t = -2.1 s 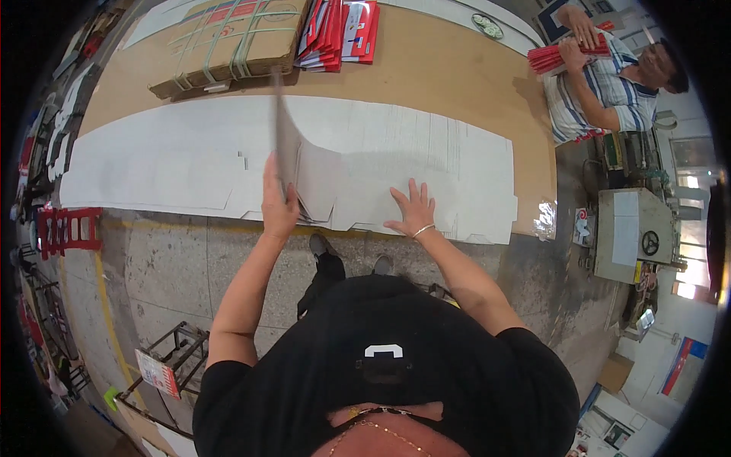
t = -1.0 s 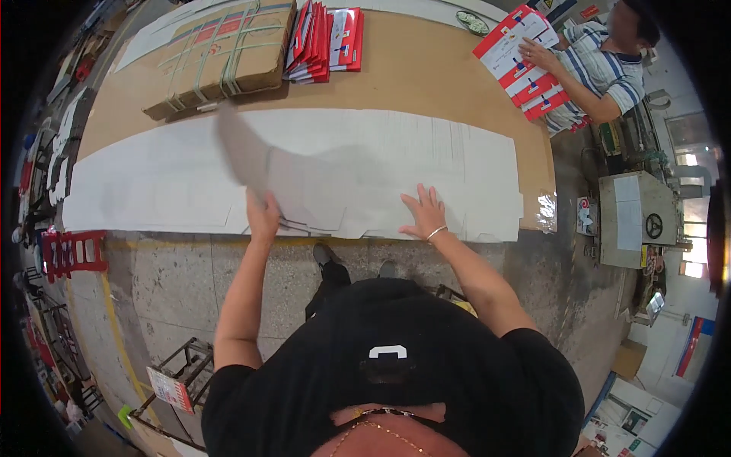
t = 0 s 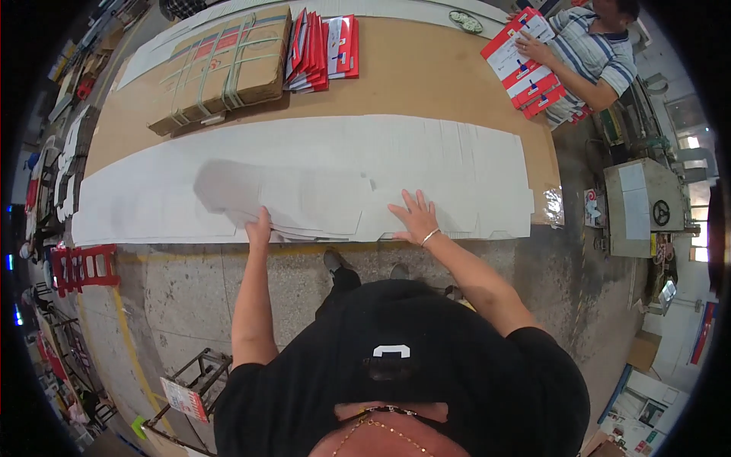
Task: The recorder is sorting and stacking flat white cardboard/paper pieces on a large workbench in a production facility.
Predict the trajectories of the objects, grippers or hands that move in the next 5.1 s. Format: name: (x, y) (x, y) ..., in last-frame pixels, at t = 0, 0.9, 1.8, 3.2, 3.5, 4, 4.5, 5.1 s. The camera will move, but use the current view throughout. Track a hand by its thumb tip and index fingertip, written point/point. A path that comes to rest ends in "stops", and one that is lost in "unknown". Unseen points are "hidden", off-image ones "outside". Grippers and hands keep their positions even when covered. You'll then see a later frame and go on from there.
bunch of white die-cut cardboard sheets: (291, 201) (307, 194) (335, 184) (314, 192) (314, 191) (323, 192) (309, 205) (275, 196)
left hand: (271, 204)/(264, 196) (270, 201)/(273, 194) (297, 194)/(296, 160) (280, 191)/(269, 167) (273, 196)/(268, 184) (290, 190)/(285, 164) (248, 212)/(251, 209) (252, 218)/(262, 214)
right hand: (401, 236)/(396, 205) (415, 238)/(412, 207) unknown

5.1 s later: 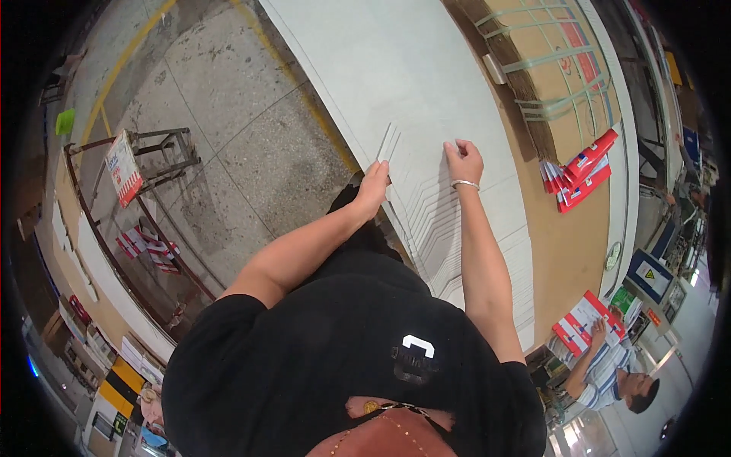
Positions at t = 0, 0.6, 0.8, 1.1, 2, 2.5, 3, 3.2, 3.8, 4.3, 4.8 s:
bunch of white die-cut cardboard sheets: (423, 177) (421, 180) (421, 182) (422, 184) (411, 178) (419, 200) (428, 219) (427, 217) (430, 219) (433, 231) (433, 231)
left hand: (386, 163)/(392, 164) (387, 153)/(382, 158) (386, 153)/(381, 158) (384, 150)/(380, 156) (375, 168)/(364, 155) (387, 193)/(381, 187) (403, 216)/(404, 188) (402, 204)/(410, 179) (398, 210)/(410, 183) (404, 226)/(417, 200) (404, 227)/(415, 201)
right hand: (444, 145)/(456, 143) (443, 151)/(452, 156) (441, 152)/(451, 157) (443, 151)/(453, 156) (445, 145)/(449, 138) (455, 171)/(457, 163) (454, 199)/(463, 195) (454, 200)/(463, 199) (458, 201)/(466, 201) (456, 218)/(463, 218) (456, 213)/(462, 215)

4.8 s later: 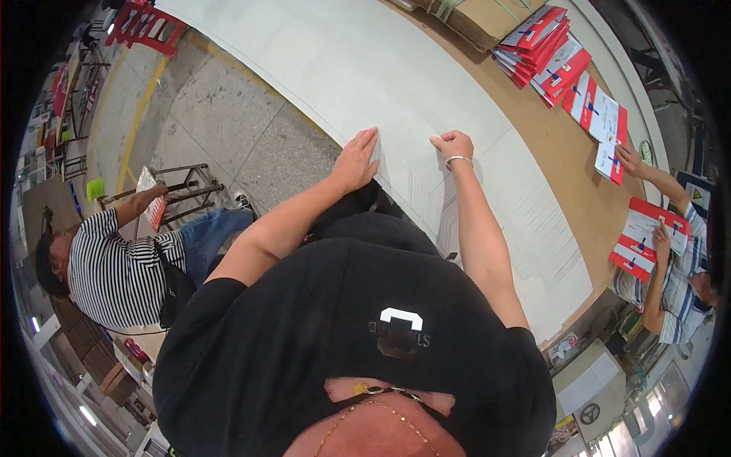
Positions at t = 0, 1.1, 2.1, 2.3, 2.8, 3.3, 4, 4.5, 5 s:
bunch of white die-cut cardboard sheets: (411, 161) (421, 174) (430, 177) (435, 186) (447, 197) (448, 193) (445, 195) (450, 196) (466, 200)
left hand: (376, 162)/(375, 133) (394, 177)/(395, 146) (410, 167)/(413, 162) (415, 188)/(422, 186) (430, 217)/(432, 204) (436, 216)/(432, 205) (440, 243)/(440, 231) (436, 242)/(434, 221) (445, 222)/(443, 205)
right hand: (432, 139)/(442, 141) (445, 158)/(457, 159) (450, 157)/(459, 157) (471, 165)/(478, 160) (482, 225)/(497, 209) (485, 197)/(493, 198) (483, 201)/(490, 202) (481, 201)/(488, 196) (510, 290)/(529, 284)

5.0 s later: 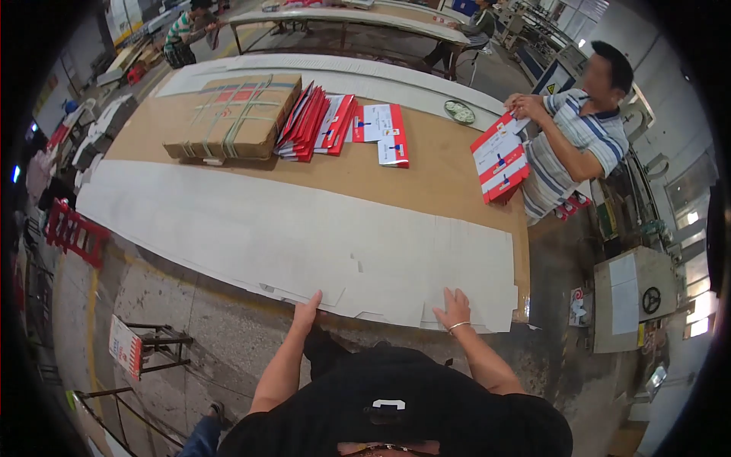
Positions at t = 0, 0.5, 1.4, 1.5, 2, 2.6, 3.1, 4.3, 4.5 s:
bunch of white die-cut cardboard sheets: (326, 268) (312, 257) (314, 265) (317, 262) (314, 262) (315, 266) (320, 263) (300, 247) (312, 247)
left hand: (319, 295)/(315, 286) (327, 291)/(325, 282) (320, 283)/(316, 276) (328, 284)/(324, 276) (322, 288)/(315, 274) (322, 284)/(315, 273) (328, 286)/(321, 288) (349, 265)/(339, 260) (353, 260)/(346, 263)

